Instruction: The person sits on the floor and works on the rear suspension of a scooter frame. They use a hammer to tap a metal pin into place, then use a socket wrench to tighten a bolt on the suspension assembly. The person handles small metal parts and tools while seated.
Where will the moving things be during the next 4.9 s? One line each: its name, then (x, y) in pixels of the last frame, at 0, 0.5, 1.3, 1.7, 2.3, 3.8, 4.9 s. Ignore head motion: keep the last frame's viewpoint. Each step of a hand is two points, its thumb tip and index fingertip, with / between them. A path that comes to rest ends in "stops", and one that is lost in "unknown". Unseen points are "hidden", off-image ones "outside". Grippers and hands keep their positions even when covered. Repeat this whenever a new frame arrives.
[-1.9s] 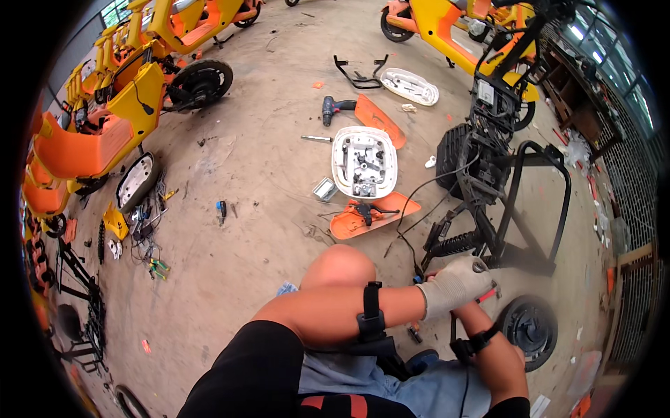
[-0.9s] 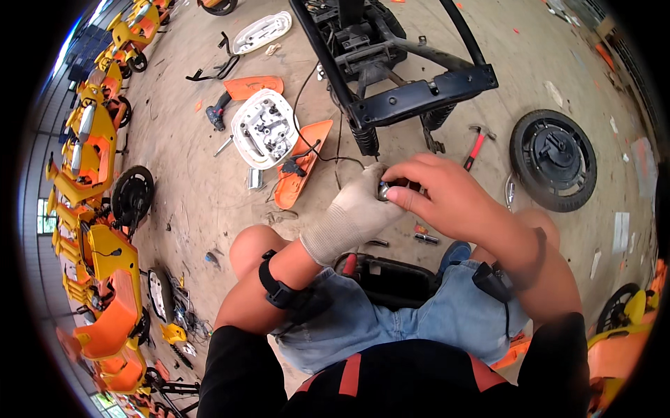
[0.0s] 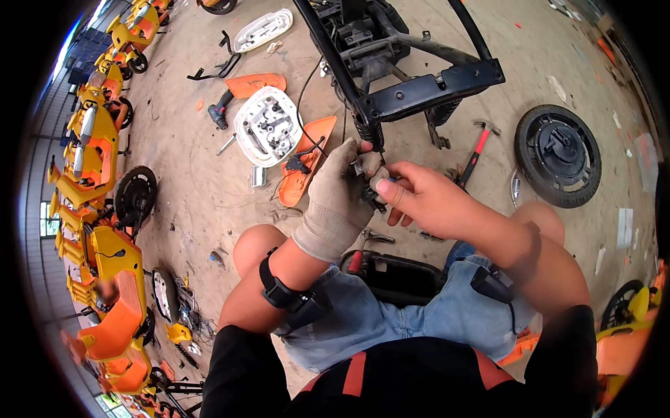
chrome socket: (358, 167) (356, 167) (378, 176) (393, 188) (395, 202) (388, 203) (387, 200)
dark bolt with washer: (372, 196) (380, 184) (424, 148) (428, 155) (414, 173) (405, 194) (403, 192)
left hand: (347, 143)/(367, 147) (345, 140)/(364, 143) (398, 183)/(391, 164) (412, 201)/(402, 173) (418, 215)/(412, 186) (411, 212)/(403, 199) (407, 211)/(396, 200)
right hand: (377, 185)/(379, 184) (387, 196)/(386, 177) (433, 157)/(404, 125) (422, 157)/(422, 131) (396, 193)/(407, 160) (411, 180)/(417, 181) (407, 171)/(421, 188)

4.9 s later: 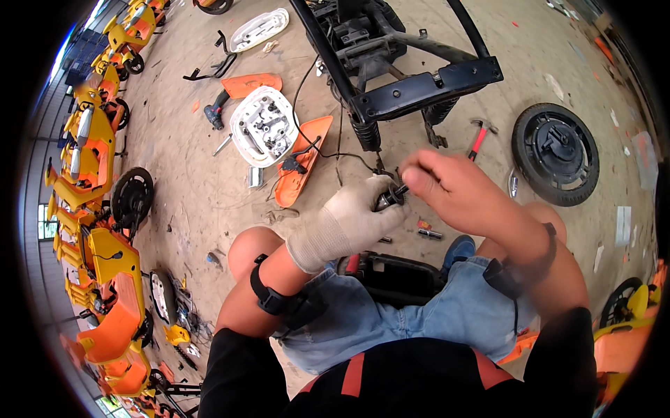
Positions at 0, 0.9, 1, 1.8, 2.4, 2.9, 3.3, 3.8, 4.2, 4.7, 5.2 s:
chrome socket: (384, 200) (383, 197) (383, 203) (385, 205) (381, 204) (380, 209) (368, 204) hidden hidden hidden hidden
dark bolt with washer: (400, 191) (403, 186) (400, 196) (405, 195) (401, 194) (400, 199) (388, 197) hidden hidden hidden hidden
left hand: (404, 211)/(393, 199) (405, 208)/(392, 197) (405, 215)/(394, 201) (400, 216)/(384, 193) (395, 214)/(383, 176) (398, 219)/(387, 190) (391, 216)/(379, 182) (376, 216)/(364, 210) (399, 244)/(394, 236) (375, 248)/(386, 232) (388, 240)/(383, 233)
right hand: (404, 170)/(418, 187) (405, 184)/(413, 185) (407, 194)/(414, 182) (405, 213)/(398, 189) (411, 203)/(401, 175) (409, 187)/(425, 192) (398, 184)/(411, 194) (360, 199)/(365, 190) (394, 239)/(384, 217) (389, 248)/(380, 237) (387, 240)/(385, 235)

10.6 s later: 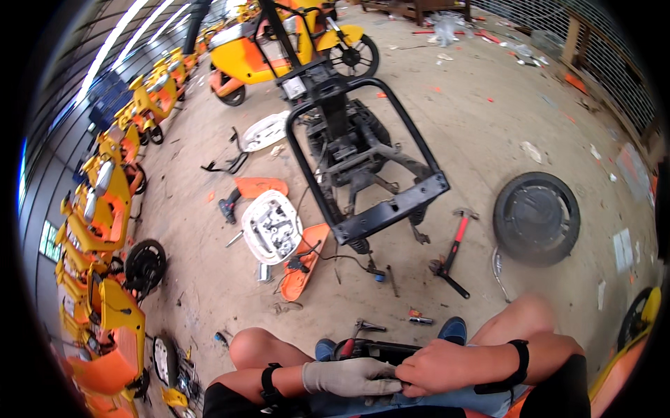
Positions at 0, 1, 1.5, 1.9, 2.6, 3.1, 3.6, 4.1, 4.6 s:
chrome socket: hidden hidden hidden hidden hidden hidden (384, 347) (392, 332) (360, 349)
dark bolt with washer: hidden hidden (390, 356) (388, 374) hidden hidden (392, 343) (405, 330) (373, 344)
left hand: (401, 387)/(398, 392) (373, 406)/(383, 400) (385, 364)/(374, 351) (389, 387)/(377, 372) (383, 374)/(374, 359) (382, 368)/(371, 354) (382, 358)/(376, 344) (390, 343)/(380, 334) (371, 355)/(357, 340)
right hand: (403, 389)/(413, 375) (383, 397)/(394, 388) (386, 363)/(405, 354) (394, 381)/(409, 370) (389, 367)/(406, 357) (389, 362)/(403, 350) (397, 350)/(396, 337) (398, 341)/(408, 325) (372, 355)/(382, 340)

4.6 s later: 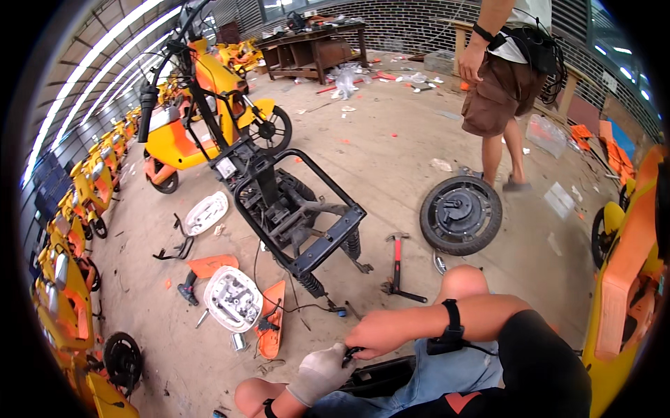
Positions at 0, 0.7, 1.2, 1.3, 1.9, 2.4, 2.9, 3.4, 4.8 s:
chrome socket: (347, 358) (360, 362) (361, 357) (361, 356) (358, 351) (359, 355) (360, 360) (361, 365) hidden
dark bolt with washer: (355, 350) (371, 356) (365, 351) (365, 349) (360, 342) (363, 344) (362, 343) (364, 357) (383, 388)
left hand: (357, 359)/(341, 353) (378, 365)/(365, 359) (372, 360)/(360, 353) (370, 358)/(359, 351) (365, 352)/(352, 348) (369, 353)/(354, 347) (366, 351)/(352, 346) (375, 368)/(360, 371) (387, 398)/(373, 395)
right hand: (359, 359)/(361, 345) (374, 362)/(379, 348) (371, 355)/(375, 345) (370, 353)/(375, 343) (364, 346)/(373, 337) (368, 346)/(376, 337) (365, 345)/(376, 339) (376, 355)/(380, 346) (392, 389)/(401, 375)

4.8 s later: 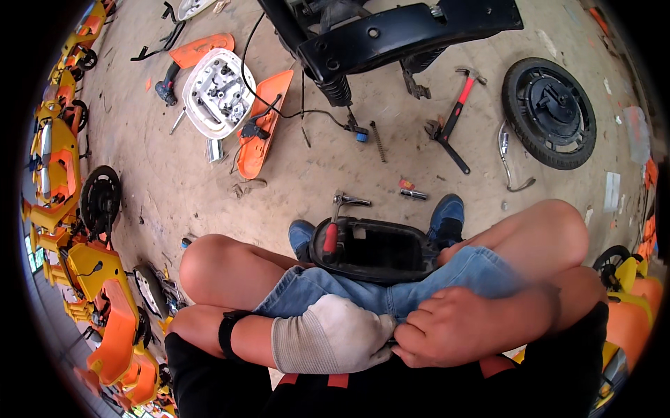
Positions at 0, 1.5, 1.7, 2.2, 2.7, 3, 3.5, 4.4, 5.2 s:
red-handled claw hammer: (460, 103) (460, 103) (455, 96) (606, 158) hidden outside (447, 347) (484, 347) (453, 325)
chrome socket: hidden (382, 185) (363, 187) (360, 186) (347, 162) hidden hidden (326, 154) (321, 167)
dark bolt with washer: (393, 341) (369, 209) (356, 210) hidden hidden hidden hidden (343, 157) (336, 166)
left hand: (389, 351)/(373, 333) (393, 216)/(389, 187) (379, 216)/(368, 189) (373, 198)/(352, 183) (377, 175)/(356, 159) (335, 173)/(307, 160) (327, 143)/(315, 140) (313, 143)/(312, 148) (311, 148)/(315, 159)
right hand: (404, 347)/(426, 335) (464, 129)/(475, 132) (435, 115)/(453, 111) (583, 155)/(580, 173) (513, 292)/(515, 306) (426, 248)/(437, 255) (419, 245)/(427, 248) (419, 272)/(426, 260) (428, 264)/(445, 264)

